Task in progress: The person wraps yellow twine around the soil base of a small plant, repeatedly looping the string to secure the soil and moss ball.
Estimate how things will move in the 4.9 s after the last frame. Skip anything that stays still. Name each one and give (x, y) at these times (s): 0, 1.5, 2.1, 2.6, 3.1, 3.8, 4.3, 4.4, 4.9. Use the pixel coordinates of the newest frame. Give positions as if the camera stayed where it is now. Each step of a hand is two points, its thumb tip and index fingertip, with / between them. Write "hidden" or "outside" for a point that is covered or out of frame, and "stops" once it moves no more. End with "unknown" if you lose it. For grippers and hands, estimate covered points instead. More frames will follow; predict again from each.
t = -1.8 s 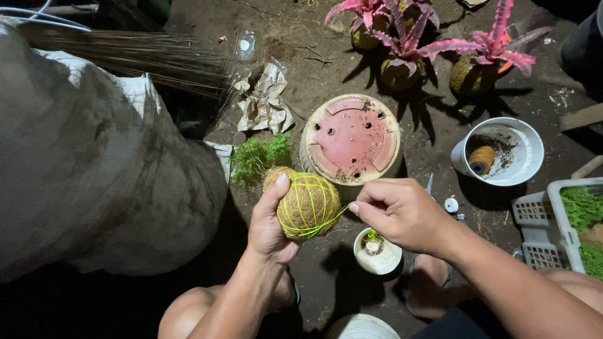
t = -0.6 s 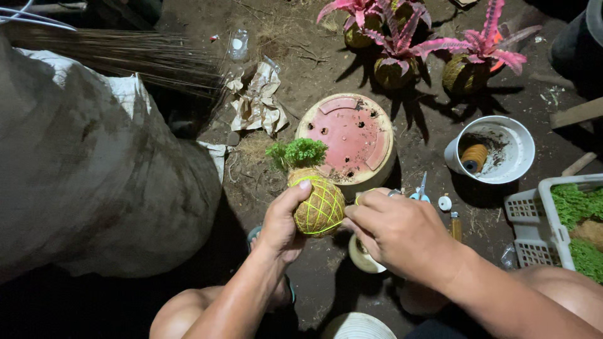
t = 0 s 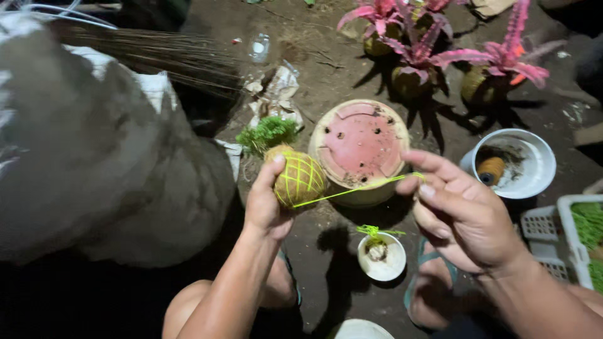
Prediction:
small green plant with coir moss ball: (292, 169) (298, 180) (316, 190) (323, 198) (321, 208) (341, 211) (349, 217) (348, 221) (347, 229)
neon yellow twine: (363, 187) (342, 231) (364, 209) (361, 207) (362, 203) (373, 214) (386, 215) (388, 227) (389, 226)
left hand: (277, 159)/(295, 154) (292, 168)/(306, 169) (305, 178)/(323, 177) (307, 187)/(330, 184) (304, 203)/(331, 193) (344, 224)/(346, 202) (348, 233)/(349, 203) (344, 238)/(348, 207) (334, 249)/(352, 212)
right hand: (430, 189)/(408, 157) (359, 244)/(379, 250) (380, 210)/(403, 212) (372, 205)/(384, 203) (358, 215)/(344, 198) (360, 237)/(387, 228) (384, 233)/(402, 226) (402, 227)/(410, 220) (395, 214)/(403, 213)

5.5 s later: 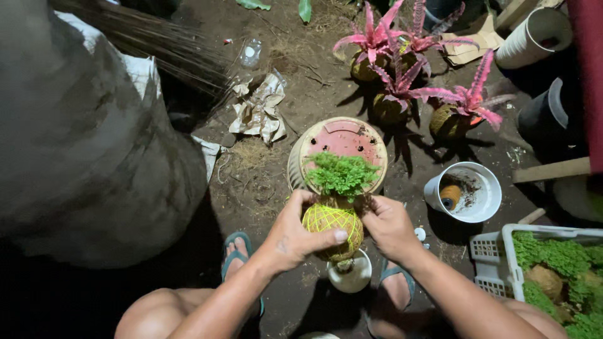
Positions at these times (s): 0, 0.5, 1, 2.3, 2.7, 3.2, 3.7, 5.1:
small green plant with coir moss ball: (334, 213) (332, 213) (336, 224) (333, 227) (332, 228) (337, 227) (333, 220) (325, 236)
neon yellow twine: (363, 208) (361, 207) (351, 203) (360, 202) (360, 220) (367, 242) (369, 216) (356, 249)
left hand: (341, 236)/(323, 199) (343, 248)/(344, 211) (339, 215)/(353, 220) (340, 238)/(347, 222) (339, 251)/(343, 224) (351, 256)/(349, 221) (347, 242)/(347, 223) (336, 266)/(336, 228)
right hand: (358, 208)/(345, 203) (356, 213)/(365, 219) (355, 200)/(366, 206) (365, 202)/(365, 202) (360, 215)/(351, 215) (355, 221)/(343, 210) (359, 216)/(359, 218) (357, 235)/(348, 245)

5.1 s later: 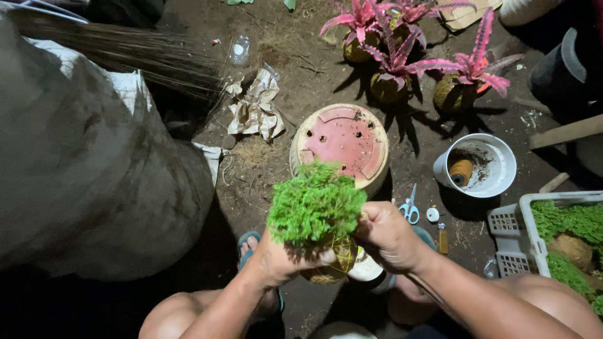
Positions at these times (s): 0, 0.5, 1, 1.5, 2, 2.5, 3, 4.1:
small green plant with coir moss ball: (320, 228) (310, 210) (295, 219) (296, 229) (288, 221) (297, 219) (299, 196) (281, 192)
neon yellow twine: (355, 237) (347, 213) (336, 235) (342, 242) (328, 233) (336, 227) (347, 211) (329, 231)
left hand: (333, 258)/(332, 218) (330, 224)/(323, 218) (301, 234)/(308, 224) (298, 247)/(302, 221) (289, 232)/(293, 215) (287, 227)/(308, 196) (308, 195)/(310, 183) (277, 177)/(289, 179)
right hand: (355, 223)/(347, 234) (337, 221)/(352, 236) (348, 238)/(368, 255) (352, 244)/(372, 259) (333, 231)/(351, 248) (335, 233)/(309, 228) (324, 223)/(319, 193) (340, 238)/(349, 252)

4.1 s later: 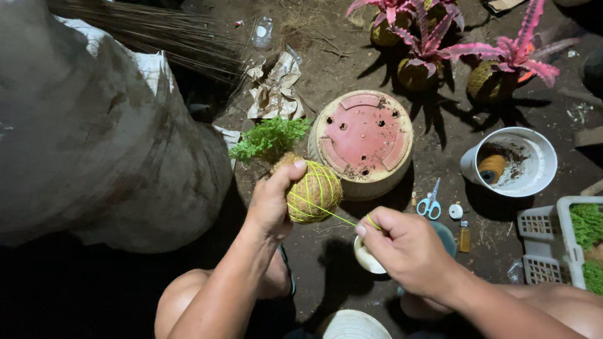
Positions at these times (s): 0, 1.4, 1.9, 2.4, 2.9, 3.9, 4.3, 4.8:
small green plant with coir moss ball: (301, 180) (319, 177) (320, 182) (325, 190) (326, 196) (344, 211) (350, 216) (348, 221)
neon yellow twine: (349, 222) (368, 189) (355, 216) (366, 209) (370, 194) (383, 227) (391, 225) (378, 219)
left hand: (298, 164)/(310, 167) (283, 157)/(321, 155) (310, 166)/(328, 169) (312, 176)/(332, 174) (308, 187)/(339, 188) (345, 219)/(352, 209) (349, 222)/(358, 212) (343, 236)/(360, 213)
right hand: (360, 230)/(368, 245) (352, 209)/(355, 185) (368, 219)/(389, 218) (377, 209)/(389, 209) (368, 206)/(363, 196) (388, 241)/(400, 233) (396, 231)/(409, 229) (376, 226)/(382, 222)

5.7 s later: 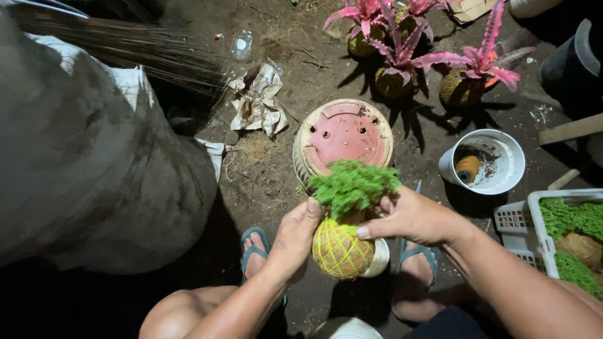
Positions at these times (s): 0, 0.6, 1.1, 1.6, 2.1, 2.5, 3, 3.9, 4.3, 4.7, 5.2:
small green plant with coir moss ball: (345, 230) (342, 232) (341, 228) (334, 227) (328, 225) (311, 212) (311, 221) (305, 213) (312, 210) (318, 212) (319, 214)
neon yellow twine: (363, 235) (369, 230) (375, 232) (366, 231) (353, 244) (361, 221) (363, 234) (341, 219) (346, 217) stops
left hand: (318, 199)/(338, 205) (357, 266)/(362, 230) (351, 269)/(355, 222) (342, 263)/(347, 215) (333, 261)/(328, 199) (338, 244)/(337, 220) (323, 257)/(323, 215) (301, 236)/(321, 198) (318, 223)/(326, 201) (333, 232)/(334, 209) (334, 231)/(332, 207)
right hand: (359, 234)/(339, 195) (377, 228)/(368, 218) (369, 222)/(350, 204) (358, 232)/(343, 225) (344, 226)/(343, 224) (341, 227)/(352, 233) (374, 235)/(392, 244) (345, 225)/(355, 233) (353, 210)/(351, 209) (346, 220)/(352, 223) (346, 221)/(351, 222)

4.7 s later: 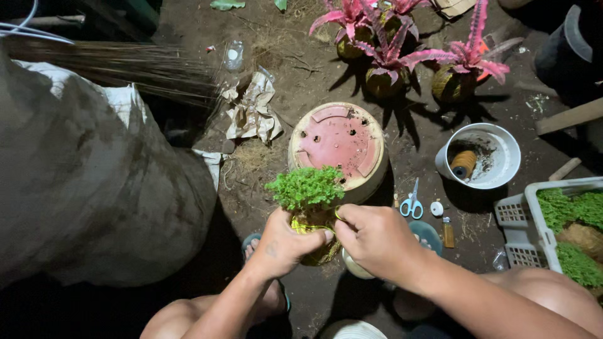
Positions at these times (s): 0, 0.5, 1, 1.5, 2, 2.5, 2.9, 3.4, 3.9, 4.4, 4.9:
small green plant with coir moss ball: (311, 217) (312, 219) (306, 219) (307, 223) (307, 219) (298, 229) (298, 232) (295, 233) (290, 231) (318, 213) (311, 215)
neon yellow twine: (335, 215) (338, 218) (337, 227) (352, 244) (360, 244) (350, 248) (346, 249) (336, 245) (333, 243) (355, 216) (351, 217)
left hand: (327, 236)/(327, 213) (328, 235)/(326, 211) (321, 238)/(319, 217) (320, 251)/(324, 221) (320, 242)/(314, 203) (317, 265)/(320, 229) (309, 265)/(311, 235) (301, 266)/(302, 229) (291, 263)/(301, 213) (266, 206)/(324, 198) (313, 242)/(324, 213)
right hand: (337, 223)/(344, 226) (339, 225)/(344, 225) (349, 231)/(362, 231) (380, 248)/(404, 260) (378, 251)/(401, 263) (372, 251)/(395, 258) (362, 252)/(390, 261) (343, 245)/(369, 255) (342, 242)/(350, 254) (354, 212)/(338, 219) (355, 212)/(349, 224)

